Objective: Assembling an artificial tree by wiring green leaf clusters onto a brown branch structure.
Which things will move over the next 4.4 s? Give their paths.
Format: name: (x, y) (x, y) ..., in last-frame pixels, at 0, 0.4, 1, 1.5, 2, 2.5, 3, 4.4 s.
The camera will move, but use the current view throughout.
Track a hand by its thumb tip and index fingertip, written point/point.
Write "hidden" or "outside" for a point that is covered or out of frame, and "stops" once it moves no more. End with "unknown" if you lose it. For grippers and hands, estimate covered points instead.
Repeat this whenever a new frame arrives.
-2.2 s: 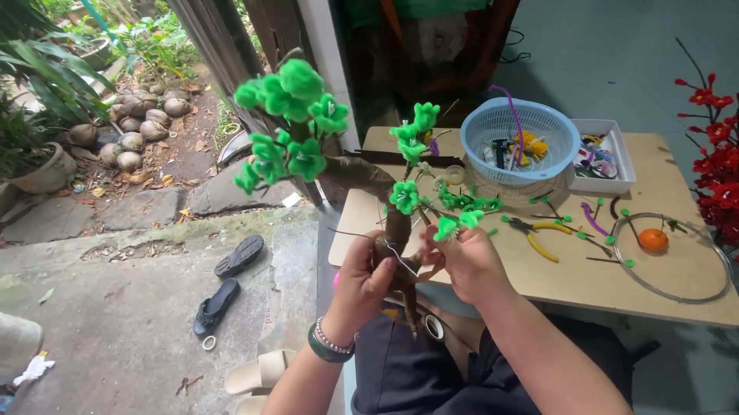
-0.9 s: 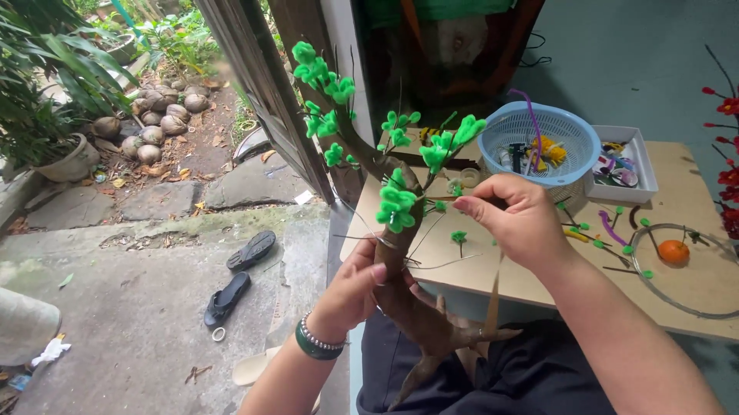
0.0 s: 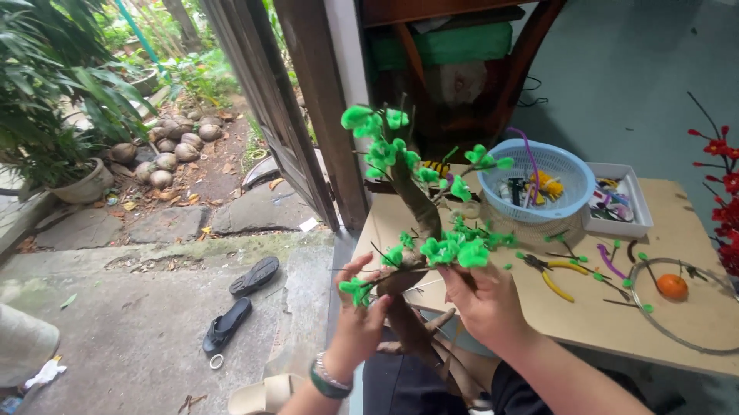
artificial tree with brown trunk and green clusters: (402, 274) (422, 273) (436, 276) (443, 282) (368, 257) (410, 294) (400, 283) (420, 340)
roll of brown floral tape: (482, 405) (477, 392) (472, 412) (469, 408) (481, 398) (467, 386) (482, 358) (549, 366)
left hand: (387, 298)/(365, 265) (397, 301)/(389, 298) (415, 299)/(410, 288) (414, 301)/(412, 296) (369, 279)/(353, 260) (383, 312)/(387, 295) (385, 297)/(382, 293) (361, 324)/(386, 306)
right hand: (443, 273)/(445, 275) (438, 307)/(436, 302) (442, 303)/(438, 291) (446, 321)/(442, 303) (451, 328)/(460, 345) (480, 285)/(488, 294) (478, 301)/(502, 314) (486, 268)/(493, 274)

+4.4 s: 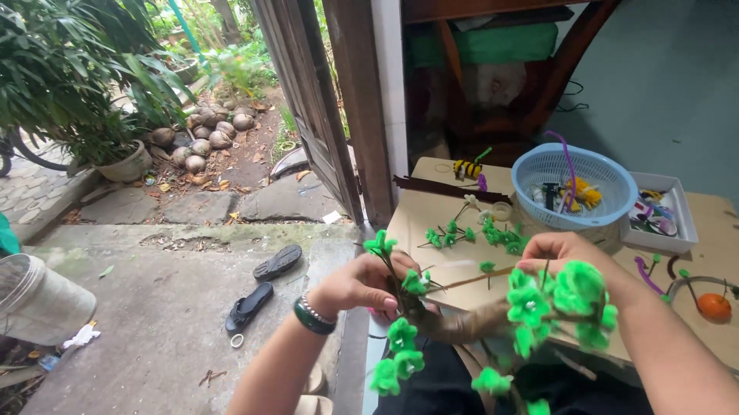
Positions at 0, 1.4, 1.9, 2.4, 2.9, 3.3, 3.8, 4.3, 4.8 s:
artificial tree with brown trunk and green clusters: (450, 327) outside outside outside outside outside outside outside outside
left hand: (393, 307)/(417, 293) (382, 360)/(373, 341) (404, 386)/(418, 356) (364, 360)/(348, 354) (400, 402)/(403, 386) (402, 410)/(407, 383) outside/(403, 387) outside/(405, 396) outside/(411, 404)
right hand: (517, 266)/(524, 273) (556, 403)/(560, 411) outside outside outside/(560, 411) (485, 376)/(474, 370) (426, 392)/(420, 391) outside outside/(434, 409)

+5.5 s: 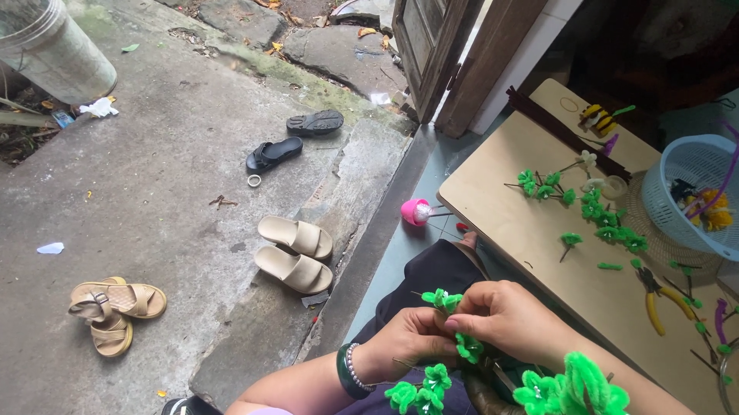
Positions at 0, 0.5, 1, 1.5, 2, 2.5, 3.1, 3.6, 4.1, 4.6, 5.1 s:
left hand: (457, 349)/(457, 338) (459, 355)/(463, 340) (463, 356)/(467, 344) (463, 356)/(469, 343) (463, 358)/(469, 342) (462, 358)/(461, 346) (464, 360)/(465, 349) (463, 358)/(462, 347) (463, 356)/(457, 348) (456, 358)/(455, 346) (448, 379)/(456, 352)
right hand: (446, 323)/(462, 330) (460, 322)/(454, 321) (447, 322)/(458, 327) (453, 325)/(461, 327) (445, 326)/(461, 324) (449, 317)/(453, 317) (453, 318)/(457, 322) (451, 320)/(461, 325) (447, 342)/(478, 332) (499, 289)/(477, 262) (479, 389)/(495, 377)

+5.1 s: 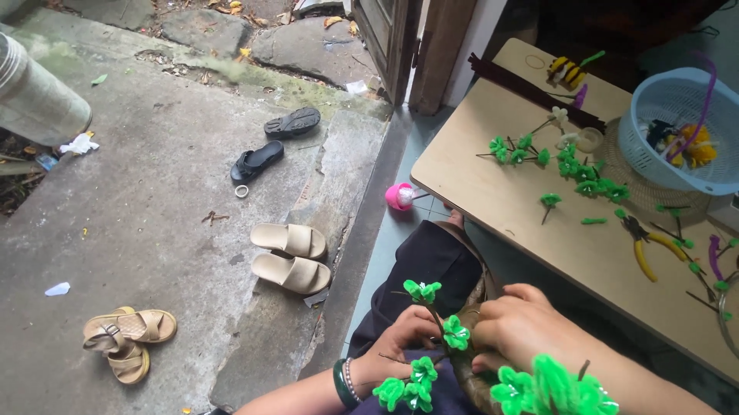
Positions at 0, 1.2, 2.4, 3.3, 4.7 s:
artificial tree with brown trunk and green clusters: (479, 380) (492, 273) (430, 197) (475, 230) (465, 242)
roll of brown floral tape: hidden hidden (612, 372) (622, 316) (550, 330)
left hand: (438, 367)/(443, 338) (481, 252)/(488, 227) (423, 208)/(430, 173) (462, 249)/(465, 213) (450, 253)/(450, 220)
right hand: (470, 371)/(487, 357) (460, 251)/(455, 257) (663, 321)/(644, 301) (656, 205)/(665, 193) (541, 241)/(531, 247)

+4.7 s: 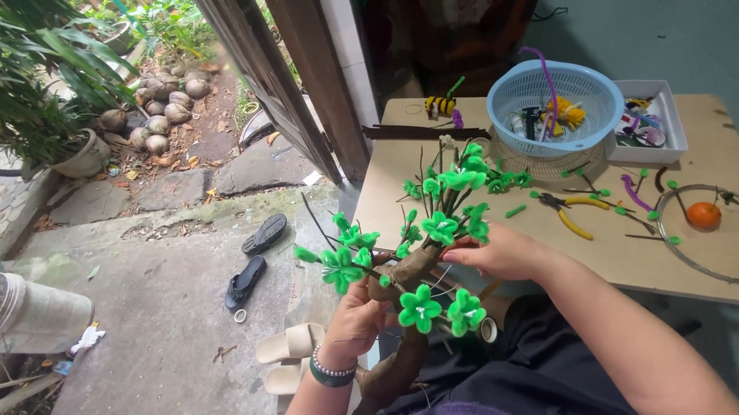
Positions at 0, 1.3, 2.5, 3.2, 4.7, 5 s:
artificial tree with brown trunk and green clusters: (398, 282) (411, 294) (373, 291) (364, 270) (379, 273) (363, 285)
roll of brown floral tape: (488, 331) hidden hidden (463, 331) (466, 338) (466, 342)
left hand: (387, 299)/(381, 269) (406, 316)/(428, 290) (433, 351)/(384, 316) (375, 308)/(344, 280) (332, 290)/(327, 265) (307, 291)/(306, 266)
right hand: (444, 257)/(444, 265) (421, 278)/(424, 268) (396, 261)/(394, 256) (403, 227)/(421, 225) (442, 254)/(448, 265) (466, 287)/(481, 292)

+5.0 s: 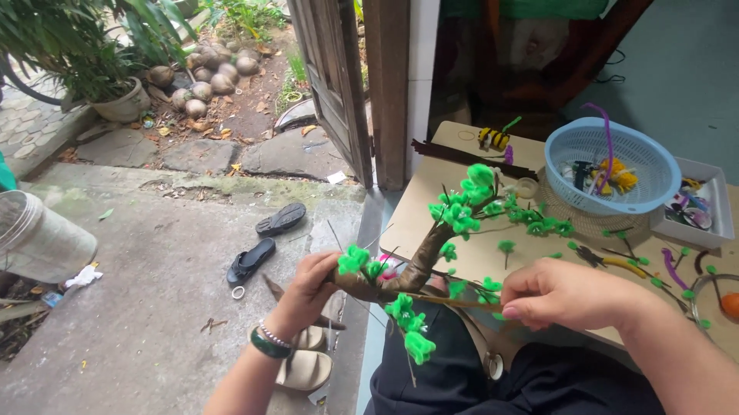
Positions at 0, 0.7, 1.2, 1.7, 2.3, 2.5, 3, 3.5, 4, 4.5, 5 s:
artificial tree with brown trunk and green clusters: (393, 288) (391, 330) (447, 382) (439, 331) (449, 315) (429, 285) (470, 285) (489, 325) (453, 358) (440, 373) (435, 348)
roll of brown floral tape: (494, 368) (502, 345) (516, 342) (496, 365) hidden hidden hidden hidden hidden hidden hidden
left hand: (336, 280)/(343, 256) (333, 306)/(345, 291) (389, 321)/(408, 318) (386, 295)/(401, 287) (408, 283)/(419, 263) (416, 281)/(422, 266) (429, 298)/(425, 267) (436, 320)/(437, 311) (399, 370)/(362, 365) (401, 364)/(384, 373) (393, 341)/(399, 339)
right hand: (506, 315)/(519, 323) (552, 286)/(561, 298) (519, 264)/(535, 267) (560, 253)/(589, 249) (479, 296)/(493, 280) (486, 297)/(484, 296) (494, 301)/(483, 257) (473, 348)/(487, 308) (461, 384)/(451, 356) (462, 384)/(445, 373) (460, 331)/(423, 336)

